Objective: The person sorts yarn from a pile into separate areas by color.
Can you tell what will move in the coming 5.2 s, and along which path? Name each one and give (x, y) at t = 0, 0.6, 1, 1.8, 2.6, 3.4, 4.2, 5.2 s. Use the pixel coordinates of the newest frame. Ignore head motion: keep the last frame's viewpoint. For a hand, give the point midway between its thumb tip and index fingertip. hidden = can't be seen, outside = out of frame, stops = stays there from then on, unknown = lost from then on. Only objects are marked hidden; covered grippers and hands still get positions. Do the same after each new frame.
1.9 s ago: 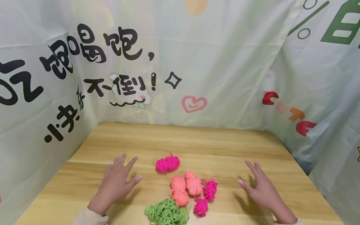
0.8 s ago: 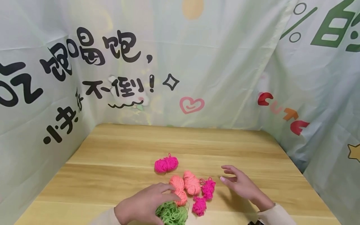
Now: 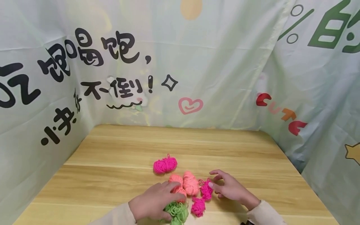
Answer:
small magenta yarn ball: (198, 207) (198, 207) (198, 207) (198, 207) (200, 209) (200, 210) (201, 211) (201, 193)
small magenta yarn bundle with loose loops: (206, 191) (207, 190) (207, 190) (208, 190) (209, 191) (209, 190) (211, 187) (214, 184)
coral yarn skein: (177, 187) (176, 181) (175, 174) stops
left hand: (183, 212) (188, 222) (187, 211) (197, 201) (204, 216) (205, 217) (205, 218) (209, 198)
right hand: (212, 180) (209, 182) (209, 184) (207, 186) (208, 189) (210, 188) (209, 186) (213, 183)

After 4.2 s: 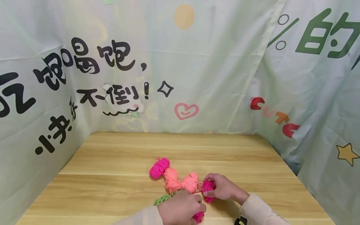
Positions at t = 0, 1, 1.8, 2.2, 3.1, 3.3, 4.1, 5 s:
small magenta yarn ball: (199, 216) (198, 197) (198, 184) (199, 179) (203, 169) (204, 167) (206, 164) (210, 162)
small magenta yarn bundle with loose loops: (209, 191) (211, 188) (213, 184) (214, 180) (219, 169) (220, 167) (222, 163) (229, 156)
left hand: (203, 223) (207, 203) (204, 184) (205, 177) (208, 166) (209, 164) (212, 161) (215, 158)
right hand: (206, 190) (211, 187) (213, 183) (213, 179) (220, 166) (221, 164) (223, 159) (231, 153)

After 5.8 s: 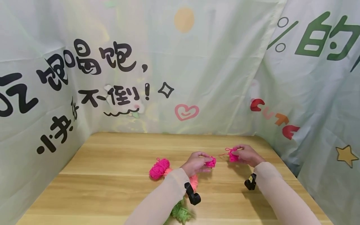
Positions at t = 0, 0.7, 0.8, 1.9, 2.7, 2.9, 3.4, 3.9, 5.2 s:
small magenta yarn ball: (211, 162) (211, 162) (212, 161) (216, 162) (219, 160) (219, 160) (223, 160) stops
left hand: (215, 159) (216, 159) (217, 160) (221, 160) (221, 160) (221, 159) (224, 159) (226, 158) (206, 147)
right hand: (236, 153) (236, 154) (236, 154) (236, 158) (236, 158) (236, 159) (234, 157) (235, 154) (230, 147)

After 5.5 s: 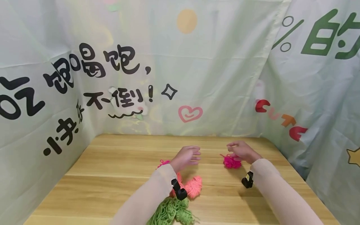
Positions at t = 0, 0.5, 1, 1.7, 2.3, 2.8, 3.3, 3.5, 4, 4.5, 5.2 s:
left hand: (202, 149) (194, 151) (182, 152) (165, 153) (164, 159) (165, 162) (166, 166) (167, 166) (168, 167) (167, 167) (169, 162)
right hand: (231, 148) (224, 148) (218, 152) (209, 161) (202, 169) (201, 172) (200, 177) (199, 179) (199, 182) stops

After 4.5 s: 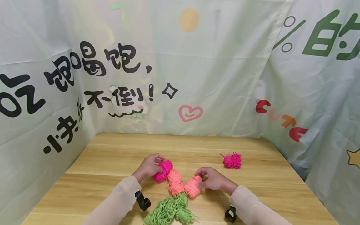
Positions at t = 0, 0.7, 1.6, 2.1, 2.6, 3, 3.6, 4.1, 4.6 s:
large magenta yarn skein: (163, 170) (166, 166) (172, 161) (177, 161) (183, 160) (187, 159) (192, 157) (195, 158) (199, 159)
coral yarn skein: (193, 187) (193, 187) (193, 187) (193, 187) (193, 189) (193, 191) (194, 193) (194, 194) (196, 197)
left hand: (167, 166) (169, 162) (174, 157) (180, 157) (185, 157) (190, 156) (194, 155) (198, 155) (202, 156)
right hand: (199, 183) (198, 183) (198, 183) (197, 184) (195, 183) (196, 186) (198, 189) (199, 190) (200, 195)

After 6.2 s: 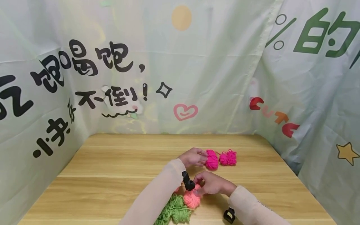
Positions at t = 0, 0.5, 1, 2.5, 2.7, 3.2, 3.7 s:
coral yarn skein: (178, 189) (178, 189) (178, 189) (178, 189) (178, 182) stops
left hand: (211, 160) (212, 158) (207, 158) (182, 169) (182, 172) (182, 175) (182, 177)
right hand: (197, 192) (197, 192) (196, 191) (205, 193) (203, 195) (197, 189) (195, 191)

